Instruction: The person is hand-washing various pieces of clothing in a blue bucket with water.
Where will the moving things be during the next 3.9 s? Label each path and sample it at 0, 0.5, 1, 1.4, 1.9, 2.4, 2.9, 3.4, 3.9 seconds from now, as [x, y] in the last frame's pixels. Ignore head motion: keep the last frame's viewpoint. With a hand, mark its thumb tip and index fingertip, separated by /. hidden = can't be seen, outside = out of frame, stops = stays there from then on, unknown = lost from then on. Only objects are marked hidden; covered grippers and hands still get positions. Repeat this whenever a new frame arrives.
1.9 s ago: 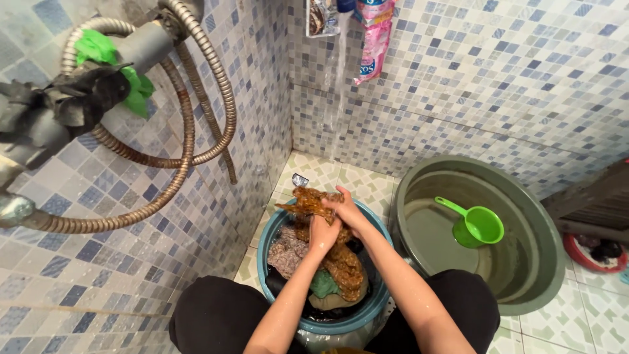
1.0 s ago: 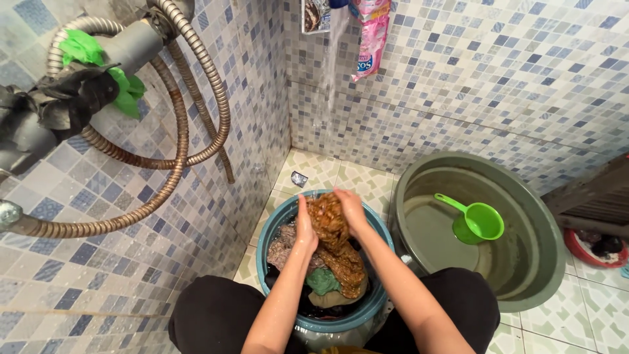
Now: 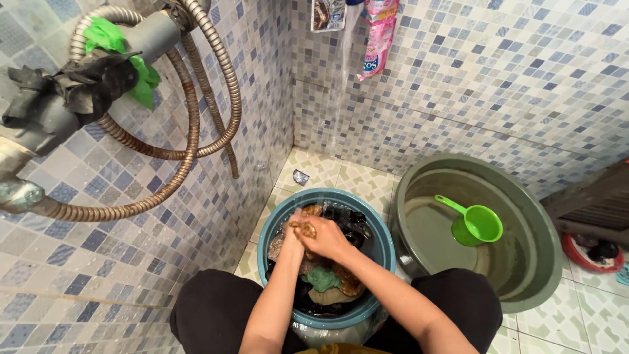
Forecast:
orange-brown patterned garment: [329, 258] [331, 242] [327, 233] [331, 219] [344, 235] [332, 228] [333, 227] [335, 219] [337, 249]
left hand: [299, 206]/[306, 210] [288, 188]/[298, 191] [290, 185]/[286, 182] [277, 187]/[287, 185] [303, 203]/[312, 213] [269, 187]/[268, 185] [258, 186]/[250, 183] [263, 183]/[265, 180] [301, 190]/[300, 187]
right hand: [297, 233]/[299, 220] [334, 215]/[337, 191] [322, 235]/[330, 211] [345, 183]/[346, 187] [299, 230]/[305, 226] [342, 194]/[348, 195] [364, 216]/[368, 210] [369, 189]/[365, 176] [325, 222]/[325, 217]

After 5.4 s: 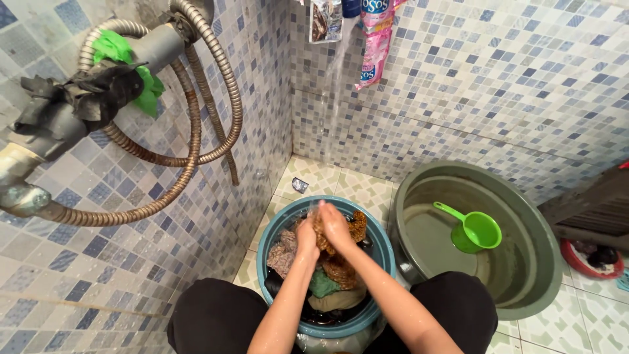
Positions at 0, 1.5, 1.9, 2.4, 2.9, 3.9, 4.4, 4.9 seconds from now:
orange-brown patterned garment: [332, 250] [330, 233] [321, 226] [312, 237] [310, 235] [315, 242] [312, 231] [306, 217]
left hand: [310, 213]/[320, 214] [322, 226]/[309, 205] [288, 200]/[291, 204] [325, 218]/[331, 228] [299, 220]/[308, 224] [309, 201]/[316, 212] [327, 269]/[312, 253] [304, 220]/[304, 225]
right hand: [320, 205]/[317, 220] [335, 196]/[337, 192] [343, 201]/[344, 192] [334, 208]/[343, 195] [289, 244]/[295, 247] [323, 243]/[316, 244] [334, 212]/[327, 215] [347, 206]/[343, 194]

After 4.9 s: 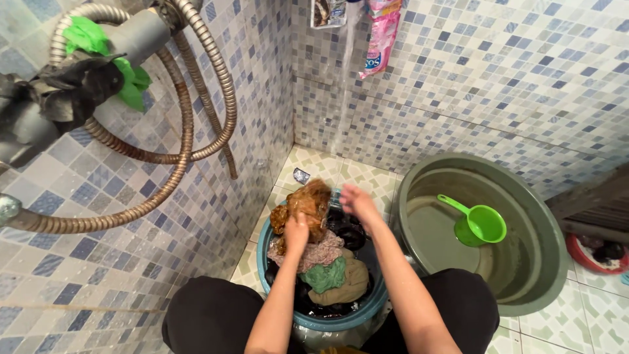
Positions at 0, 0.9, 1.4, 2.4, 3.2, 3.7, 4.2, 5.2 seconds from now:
orange-brown patterned garment: [305, 209] [309, 214] [291, 218] [304, 221] [308, 232] [311, 232] [324, 237] [322, 239]
left hand: [303, 212]/[303, 217] [280, 194]/[301, 194] [298, 210]/[316, 215] [349, 234]/[334, 222] [311, 207]/[316, 217] [338, 226]/[336, 231] [309, 209]/[328, 223] [340, 233]/[331, 229]
right hand: [345, 198]/[341, 186] [343, 224]/[344, 201] [285, 254]/[296, 251] [326, 212]/[332, 193] [310, 215]/[315, 227] [317, 213]/[331, 206] [329, 200]/[336, 193] [325, 213]/[326, 214]

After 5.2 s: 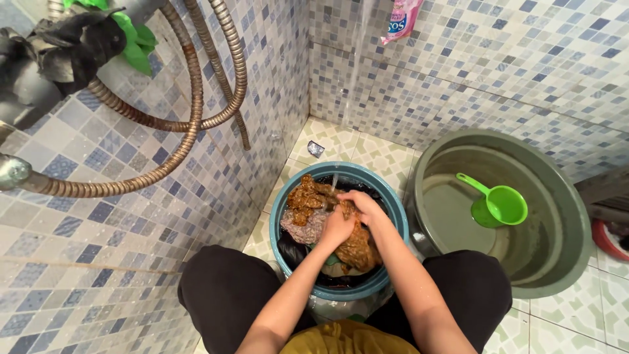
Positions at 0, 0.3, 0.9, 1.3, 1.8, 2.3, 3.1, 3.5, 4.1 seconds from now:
orange-brown patterned garment: [334, 221] [340, 216] [331, 226] [345, 242] [335, 251] [336, 242] [333, 254] [338, 251] [341, 249]
left hand: [353, 216]/[343, 212] [319, 194]/[341, 203] [317, 188]/[327, 193] [351, 199]/[347, 208] [298, 180]/[317, 183] [309, 185]/[324, 189] [303, 183]/[317, 194] [311, 184]/[332, 188] [321, 188]/[325, 198]
right hand: [338, 195]/[339, 196] [336, 187]/[342, 186] [334, 186]/[329, 205] [337, 193]/[348, 186] [303, 213]/[307, 194] [329, 189]/[331, 197] [306, 228]/[295, 209] [308, 210]/[317, 193] [335, 187]/[332, 194]

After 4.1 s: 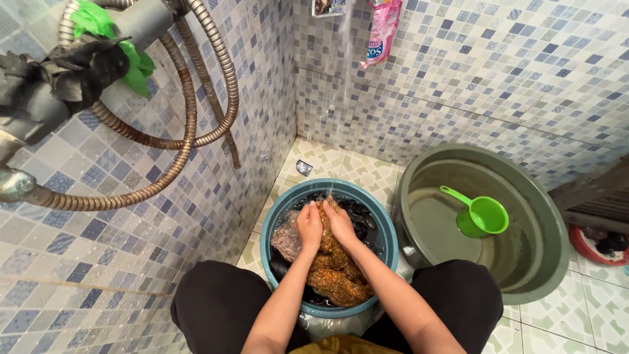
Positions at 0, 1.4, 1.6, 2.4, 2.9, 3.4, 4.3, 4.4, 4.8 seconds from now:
orange-brown patterned garment: [334, 264] [323, 265] [326, 275] [334, 252] [329, 243] stops
black garment: [360, 218] [360, 218] [360, 218] [360, 218] [360, 218] [360, 218] [336, 173] [331, 177] [344, 207]
left hand: [311, 203]/[316, 214] [284, 203]/[306, 203] [295, 200]/[309, 206] [302, 196]/[293, 194] [310, 220]/[313, 221] [313, 222]/[315, 226] [331, 195]/[308, 174] [295, 184]/[305, 171] [302, 188]/[310, 194]
right hand: [326, 202]/[322, 209] [301, 221]/[317, 202] [295, 231]/[311, 216] [340, 202]/[335, 196] [369, 232]/[377, 209] [366, 241]/[372, 233] [342, 166]/[346, 161] [335, 172]/[334, 168] [296, 215]/[307, 209]

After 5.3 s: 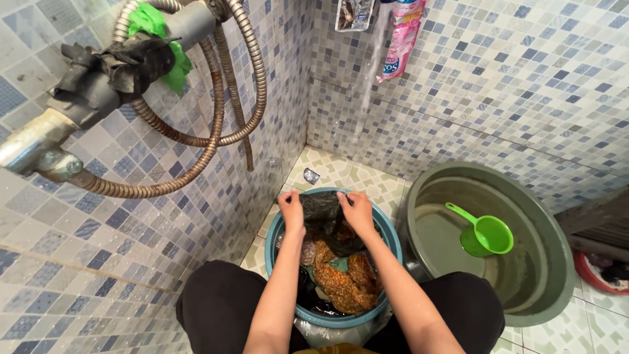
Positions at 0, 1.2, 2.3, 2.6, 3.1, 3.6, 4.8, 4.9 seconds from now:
black garment: [323, 210] [346, 229] [337, 238] [349, 236] [341, 236] [345, 225] [332, 233] [330, 238]
left hand: [293, 189]/[293, 192] [312, 209]/[334, 221] [316, 217]/[340, 225] [312, 212]/[321, 218] [333, 213]/[338, 218] [329, 215]/[346, 212] [310, 214]/[321, 219] [315, 211]/[318, 217]
right hand: [339, 194]/[346, 195] [303, 223]/[309, 225] [327, 212]/[324, 213] [311, 219]/[312, 229] [347, 211]/[340, 213] [348, 197]/[346, 192] [326, 217]/[324, 227] [332, 215]/[331, 223]

